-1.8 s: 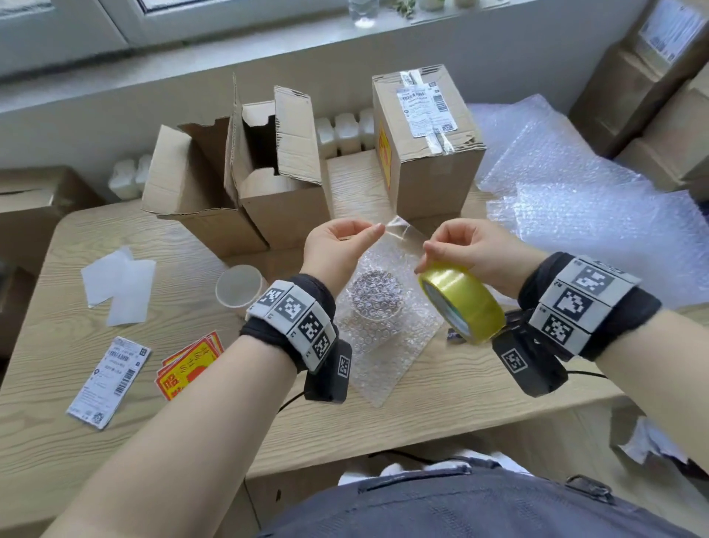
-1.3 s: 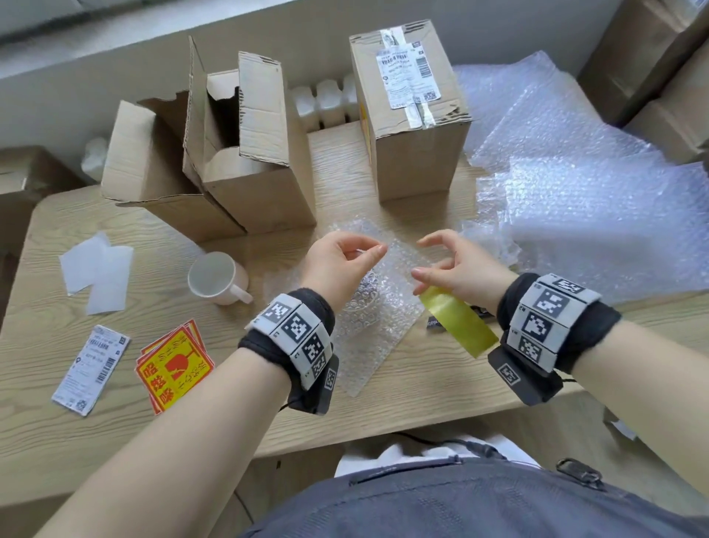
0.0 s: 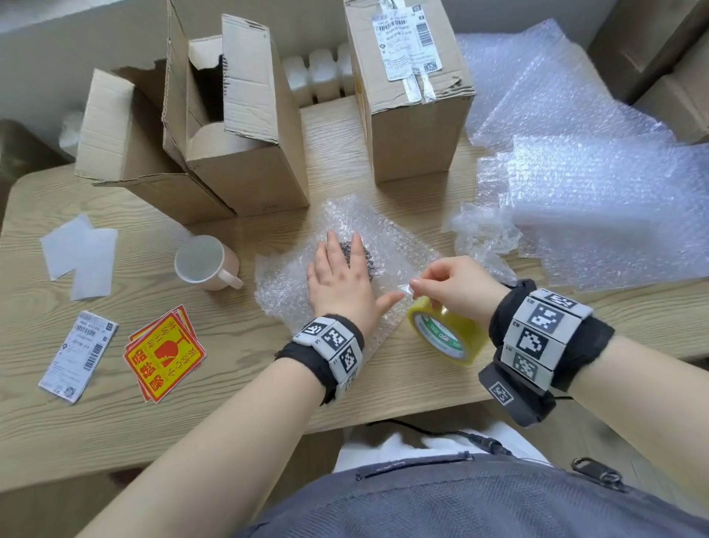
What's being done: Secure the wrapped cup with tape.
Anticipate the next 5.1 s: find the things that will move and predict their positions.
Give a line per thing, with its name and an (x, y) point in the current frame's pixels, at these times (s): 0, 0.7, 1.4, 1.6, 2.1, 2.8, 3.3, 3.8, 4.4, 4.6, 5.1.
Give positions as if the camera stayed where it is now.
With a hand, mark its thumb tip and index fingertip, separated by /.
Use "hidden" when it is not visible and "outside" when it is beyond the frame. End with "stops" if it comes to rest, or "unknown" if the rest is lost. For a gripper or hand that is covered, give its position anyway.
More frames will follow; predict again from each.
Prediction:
yellow tape roll: (446, 329) (454, 329) (458, 335) (461, 336) (472, 335) (450, 333) (420, 322) (394, 309) (390, 304) (390, 305) (391, 311)
bubble-wrapped cup: (350, 263) (346, 264) (326, 269) (324, 270) (318, 269) (323, 261) (327, 260) (329, 259) stops
left hand: (402, 286)/(351, 229) (382, 277)/(365, 232) (388, 301)/(406, 266) (401, 303)/(408, 279) (406, 311)/(402, 304) (379, 285)/(371, 292) (348, 278)/(338, 260) (349, 278)/(344, 272) (350, 291)/(334, 265) (359, 301)/(335, 257) (357, 300)/(340, 261)
right hand: (408, 280)/(413, 295) (437, 264)/(442, 281) (441, 270)/(442, 288) (442, 273)/(447, 290) (447, 274)/(451, 290) (417, 273)/(422, 289) (382, 269)/(389, 285) (345, 258)/(359, 277) (343, 258)/(358, 272) (347, 262)/(362, 273) (350, 264)/(372, 275)

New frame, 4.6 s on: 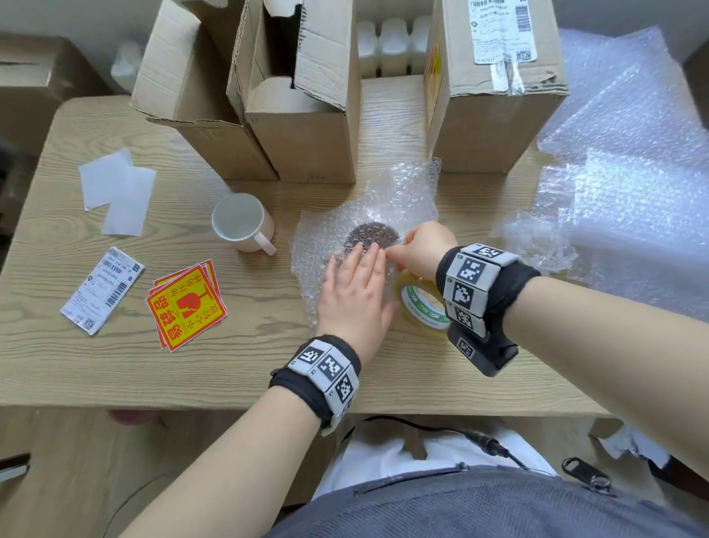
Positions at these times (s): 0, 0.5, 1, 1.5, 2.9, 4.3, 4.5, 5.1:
yellow tape roll: (424, 302) (427, 308) (435, 308) (434, 305) (435, 302) (456, 307) (447, 321) (448, 326)
black utility knife: (472, 305) (472, 305) (472, 305) (472, 305) (464, 244) (458, 242) (447, 250) (465, 286)
left hand: (396, 292)/(379, 242) (393, 290)/(382, 247) (395, 290)/(382, 248) (401, 275)/(380, 234) (430, 270)/(411, 273) (451, 288)/(446, 281) (447, 297)/(411, 284) (460, 326)/(412, 296)
right hand: (389, 248)/(401, 263) (393, 252)/(416, 267) (391, 245)/(422, 229) (415, 257)/(433, 253) (468, 240)/(452, 236) (450, 242)/(436, 248) (454, 247)/(438, 252) (487, 296)/(470, 279)

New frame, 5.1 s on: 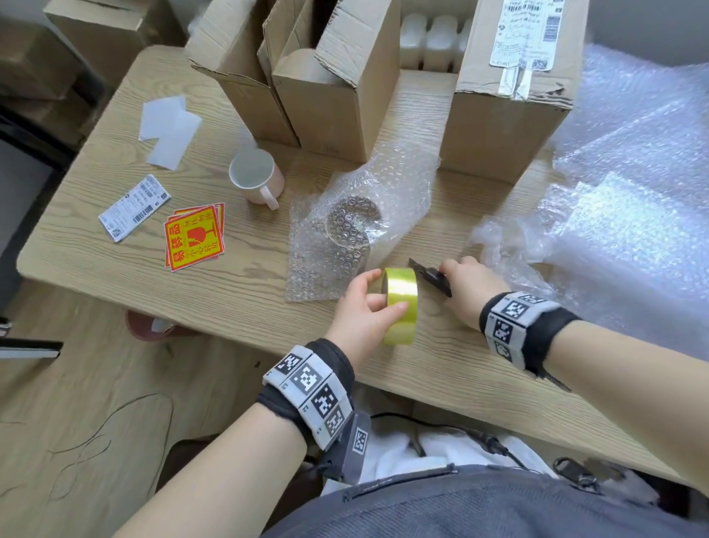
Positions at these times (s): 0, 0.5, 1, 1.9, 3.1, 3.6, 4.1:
yellow tape roll: (400, 305) (404, 297) (405, 278) (406, 278) (404, 281) (401, 294) (396, 294)
black utility knife: (439, 281) hidden hidden (473, 314) stops
left hand: (408, 306)/(378, 272) (411, 302)/(389, 263) (412, 302)/(396, 246) (413, 267)/(398, 230) (386, 239)/(390, 249) (425, 287)/(407, 244) (416, 260)/(397, 262)
right hand: (453, 292)/(443, 274) (409, 263)/(402, 260) (411, 250)/(406, 269) (426, 264)/(416, 278) (429, 231)/(424, 233) (414, 239)/(413, 244) (398, 244)/(407, 234)

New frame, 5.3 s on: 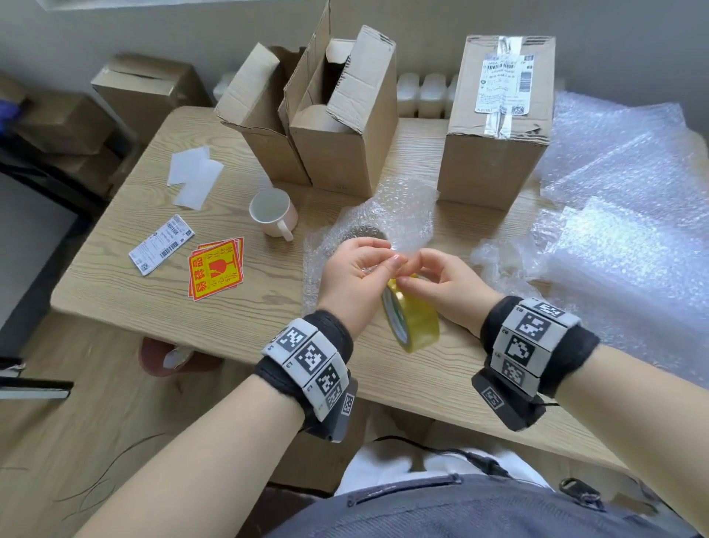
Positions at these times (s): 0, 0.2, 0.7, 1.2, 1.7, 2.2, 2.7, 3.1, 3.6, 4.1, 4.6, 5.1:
yellow tape roll: (411, 315) (419, 325) (451, 320) (468, 313) (422, 298) (399, 303) (395, 314) (392, 312) (387, 312) stops
bubble-wrapped cup: (366, 233) (366, 233) (366, 233) (366, 233) (357, 239) (348, 244) (348, 246) (348, 245) (352, 248) stops
left hand: (400, 256)/(402, 253) (402, 254)/(403, 253) (420, 248)/(420, 245) (410, 238)/(410, 240) (365, 252)/(351, 213) (321, 242)/(304, 236) (312, 266)/(307, 247) (346, 267)/(344, 229) (330, 256)/(338, 244) (325, 255)/(325, 244) (323, 239)/(333, 238) (344, 263)/(354, 256)
right hand: (393, 282)/(405, 280) (397, 288)/(392, 282) (415, 270)/(426, 277) (417, 260)/(420, 277) (381, 258)/(380, 269) (360, 263)/(362, 275) (350, 279)/(356, 292) (353, 275)/(356, 287) (351, 276)/(354, 288) (350, 275)/(351, 288) (350, 274)/(353, 287) (351, 272)/(352, 282)

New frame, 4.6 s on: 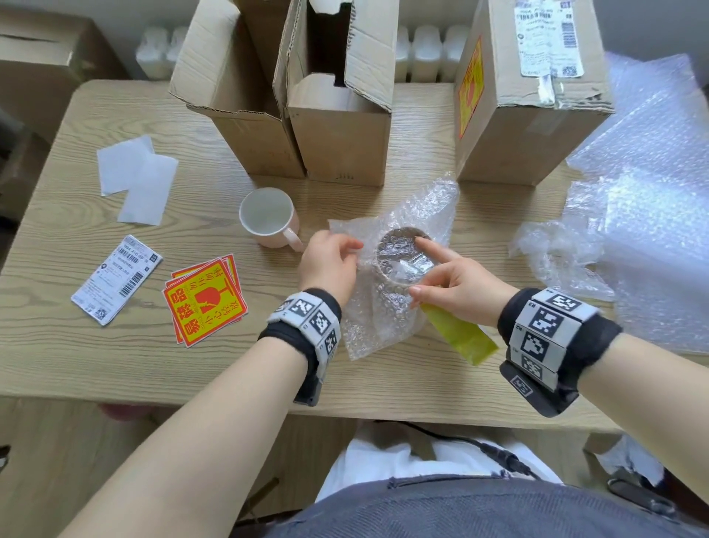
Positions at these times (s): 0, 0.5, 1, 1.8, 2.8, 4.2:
yellow tape roll: (459, 334) (462, 333) (466, 310) (434, 278) (451, 260) (474, 296)
left hand: (351, 248)/(361, 245) (388, 277)/(393, 264) (381, 278)/(383, 244) (388, 250)/(384, 263) (378, 253)/(375, 267) (412, 287)/(392, 242)
right hand: (406, 292)/(409, 306) (407, 290)/(412, 303) (407, 257)/(416, 277) (418, 309)/(437, 260) (424, 261)/(460, 259) (447, 245)/(466, 278)

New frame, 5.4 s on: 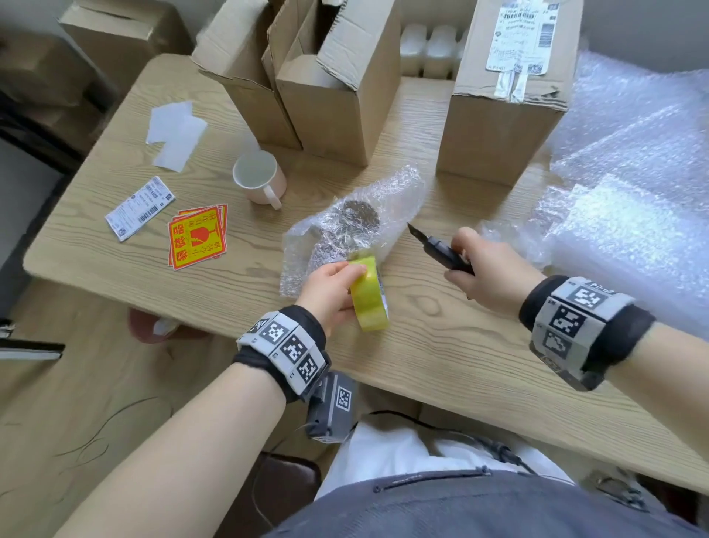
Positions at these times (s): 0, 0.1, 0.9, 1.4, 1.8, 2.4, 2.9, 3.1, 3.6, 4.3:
yellow tape roll: (369, 292) (372, 293) (375, 294) (403, 316) (391, 324) (385, 327) (381, 336) (366, 337) (343, 283) (338, 256)
black utility knife: (449, 255) (430, 250) (347, 227) (346, 225) (356, 228) (393, 256) (403, 261) (420, 288) (426, 304) (426, 304)
left hand: (362, 267)/(360, 262) (366, 267)/(364, 260) (370, 265)/(363, 259) (376, 277)/(384, 286) (367, 281)/(373, 285) (359, 281)/(365, 289) (365, 285)/(368, 293) (356, 286)/(360, 294) (325, 233)/(330, 236) (325, 212)/(329, 212)
right hand: (447, 269)/(455, 255) (423, 262)/(432, 243) (360, 241)/(361, 228) (353, 246)/(360, 226) (362, 248)/(367, 229) (389, 252)/(384, 249) (398, 267)/(390, 258) (423, 294)/(414, 282) (399, 226)/(424, 229) (393, 214)/(381, 202)

